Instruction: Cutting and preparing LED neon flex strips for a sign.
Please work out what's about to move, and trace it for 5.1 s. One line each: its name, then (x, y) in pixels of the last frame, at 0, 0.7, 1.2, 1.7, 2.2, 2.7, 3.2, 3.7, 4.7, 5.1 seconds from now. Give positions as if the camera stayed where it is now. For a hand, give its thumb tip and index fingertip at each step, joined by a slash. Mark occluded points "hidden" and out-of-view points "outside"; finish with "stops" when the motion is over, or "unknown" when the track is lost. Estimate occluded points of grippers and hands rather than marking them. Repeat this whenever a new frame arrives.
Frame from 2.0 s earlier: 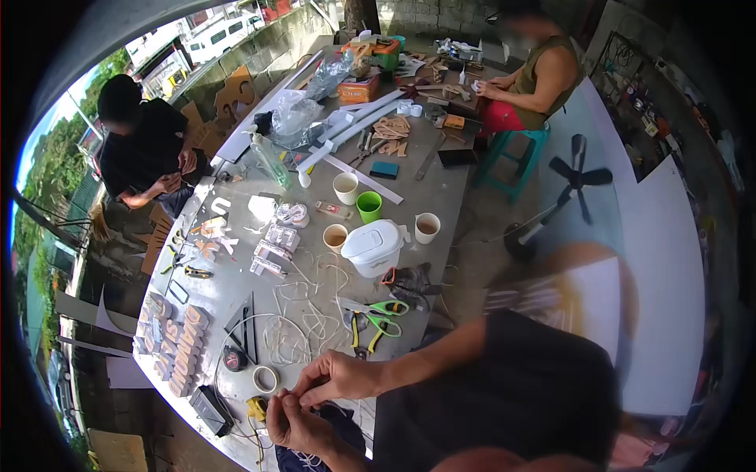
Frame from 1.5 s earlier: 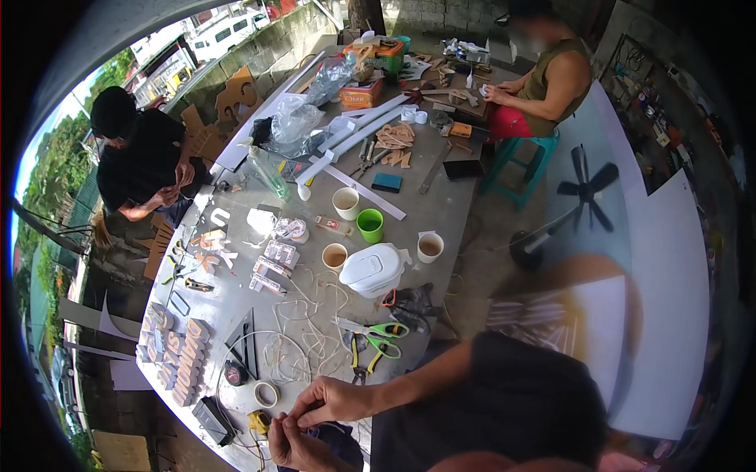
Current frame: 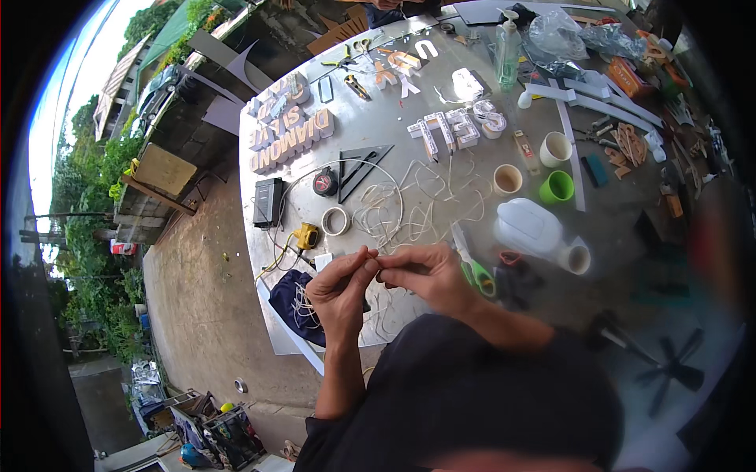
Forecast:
bunch of long clear wires: (378, 258) (355, 319) (333, 320) (348, 303) (364, 320) (362, 312) (351, 314) (348, 296) (320, 263) (322, 252)
left hand: (371, 266)/(365, 249) (348, 318)/(351, 306) (319, 321)/(322, 312) (351, 305)/(337, 299) (364, 331)/(353, 314) (349, 325)/(353, 307) (340, 328)/(348, 312) (337, 312)/(340, 293) (286, 253)/(266, 238) (290, 247)/(271, 245)
right hand: (388, 276)/(380, 263) (364, 336)/(359, 325) (351, 330)/(338, 316) (362, 317)/(354, 302) (377, 330)/(373, 321) (373, 323)/(369, 315) (363, 327)/(359, 319) (366, 321)/(360, 309) (343, 264)/(335, 255) (335, 269)/(336, 256)

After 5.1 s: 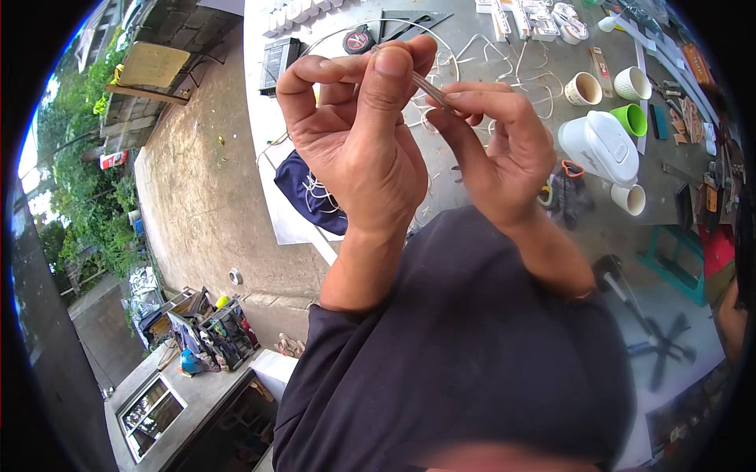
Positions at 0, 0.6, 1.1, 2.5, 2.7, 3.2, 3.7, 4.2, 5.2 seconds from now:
bunch of long clear wires: (430, 90) (429, 79) (406, 58) (382, 55) (387, 67) (391, 95) (401, 121) (368, 145) (312, 164)
left hand: (378, 66)/(333, 63) (368, 39)/(321, 42) (332, 29)/(305, 33) (304, 41)/(297, 52) (301, 49)/(295, 64) (298, 70)/(306, 56) (285, 89)/(285, 112) (257, 135)/(252, 165) (215, 190)/(206, 209)
right hand: (430, 125)/(448, 102) (460, 125)/(463, 113) (460, 106)/(464, 96) (447, 86)/(449, 86) (450, 99)/(453, 100) (451, 144)/(461, 144) (454, 159)/(461, 158) (472, 185)/(474, 186) (448, 185)/(461, 165)

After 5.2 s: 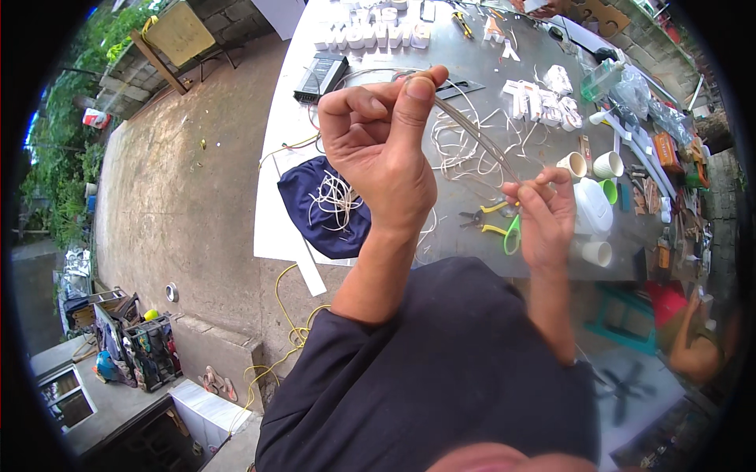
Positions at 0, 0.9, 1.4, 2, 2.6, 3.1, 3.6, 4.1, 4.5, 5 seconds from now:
bunch of long clear wires: (470, 127) (426, 134) (416, 139) (454, 146) (443, 144) (449, 158) (447, 159) (450, 150) (464, 150) (485, 153)
left hand: (418, 88)/(378, 101) (303, 109)/(284, 126) (368, 120)/(315, 130) (434, 108)/(365, 119) (420, 104)/(367, 111) (407, 100)/(356, 111) (395, 101)/(342, 124) (374, 83)/(361, 108) (382, 79)/(375, 114) (403, 83)/(415, 121)
right hand: (524, 191)/(539, 175) (530, 193)/(546, 183) (473, 195)/(497, 128) (465, 178)/(452, 147) (466, 182)/(458, 162) (473, 202)/(458, 194) (478, 208)/(468, 198) (482, 213)/(482, 199) (503, 210)/(501, 199) (521, 211)/(522, 197)

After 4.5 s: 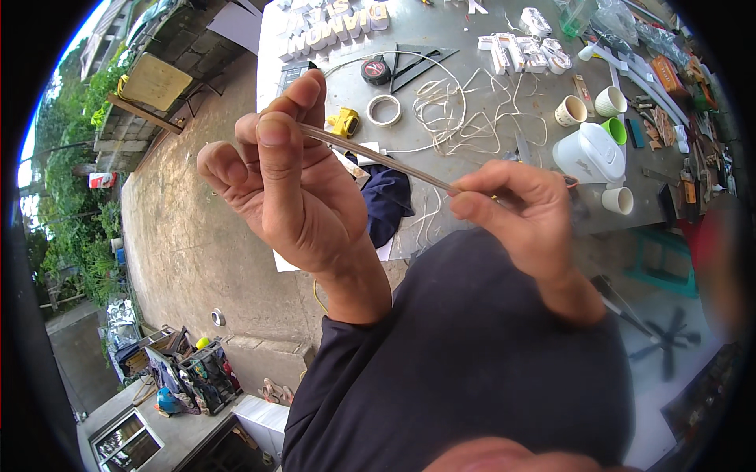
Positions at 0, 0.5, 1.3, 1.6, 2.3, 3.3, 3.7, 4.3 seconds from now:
green-handled scissors: (526, 155) (526, 155) (526, 155) (526, 155) (526, 155) (526, 155) (526, 155) (537, 172)
bunch of long clear wires: (378, 157) (402, 153) (398, 142) (391, 141) (445, 186) (450, 242) (475, 232) (497, 184)
left hand: (258, 131)/(261, 169) (262, 136)/(282, 170) (250, 123)/(269, 150) (249, 124)/(267, 152) (443, 186)/(447, 171) (447, 246)/(447, 245) (478, 242)/(473, 238) (490, 207)/(492, 212)
right hand: (458, 200)/(455, 188) (485, 194)/(484, 177) (494, 183)/(494, 176) (490, 173)/(490, 166) (458, 190)/(463, 186) (468, 238)/(467, 233) (487, 224)/(490, 221) (535, 178)/(535, 170)

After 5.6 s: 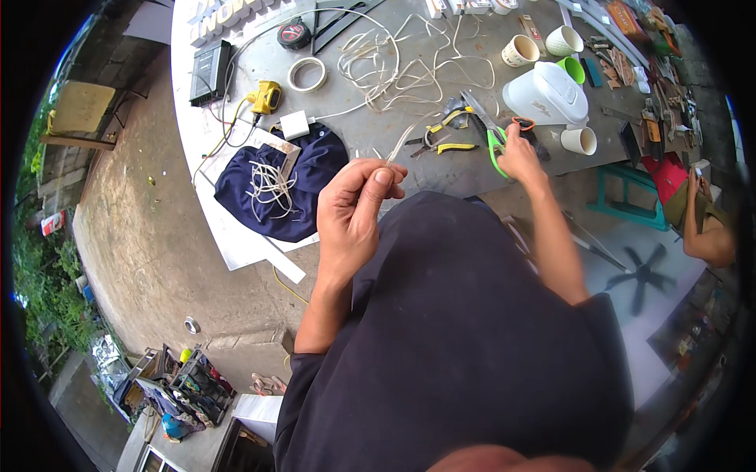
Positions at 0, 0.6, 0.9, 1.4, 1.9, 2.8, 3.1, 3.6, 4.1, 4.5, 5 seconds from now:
green-handled scissors: (490, 130) (543, 192) (560, 188) (529, 176) (520, 156) (521, 161) (523, 167) (526, 170) (522, 170) (517, 171) (566, 79)
bunch of long clear wires: (400, 144) (400, 135) (369, 106) (450, 100) (489, 107) (497, 105) (502, 113) (504, 134) (515, 115) (508, 112) (477, 109)
left hand: (386, 170)/(398, 171) (372, 171)/(388, 179) (355, 135)/(375, 144) (433, 130)/(442, 144) (477, 143)/(475, 147) (502, 148)/(501, 153) (502, 163)/(517, 172) (497, 155)/(512, 184) (490, 160)/(505, 187) (483, 161)/(500, 185) (462, 147)/(475, 179)
right hand: (505, 154)/(510, 133) (576, 228)/(529, 197) (565, 209)/(565, 184) (598, 231)/(524, 178) (586, 208)/(506, 156) (607, 203)/(502, 169) (610, 215)/(510, 185) (610, 215)/(513, 189) (603, 219)/(520, 191) (587, 221)/(520, 189) (546, 144)/(527, 81)

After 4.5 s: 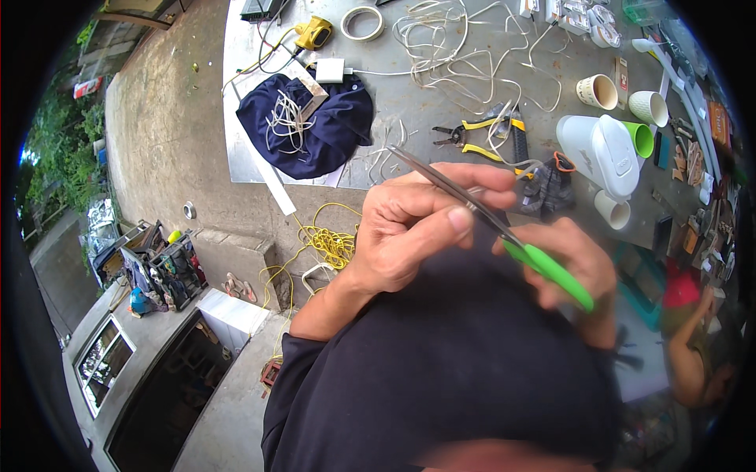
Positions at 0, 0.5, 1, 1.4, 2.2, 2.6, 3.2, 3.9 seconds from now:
green-handled scissors: (501, 232) (616, 163) (483, 132) (581, 117) (560, 115) (563, 114) (575, 116) (565, 116)
bunch of long clear wires: (517, 172) (483, 153) (447, 165) (545, 146) (529, 139) (528, 142) (534, 144) (524, 142)
short clear wire pieces: hidden (432, 235) (433, 168) (429, 197) (382, 146) (381, 148) (385, 146) (395, 150)
left hand: (456, 214)/(465, 244) (438, 191)/(444, 224) (419, 162)/(433, 181) (421, 194)/(416, 180) (368, 142)/(367, 141) (363, 138)/(368, 138) (379, 173)/(364, 160) (391, 162)/(388, 155)
right hand: (540, 323)/(502, 245) (547, 221)/(572, 139) (465, 172)/(468, 128) (568, 120)/(564, 106) (547, 128)/(542, 120) (552, 124)/(544, 117) (563, 122)/(556, 118) (542, 120)/(553, 100)

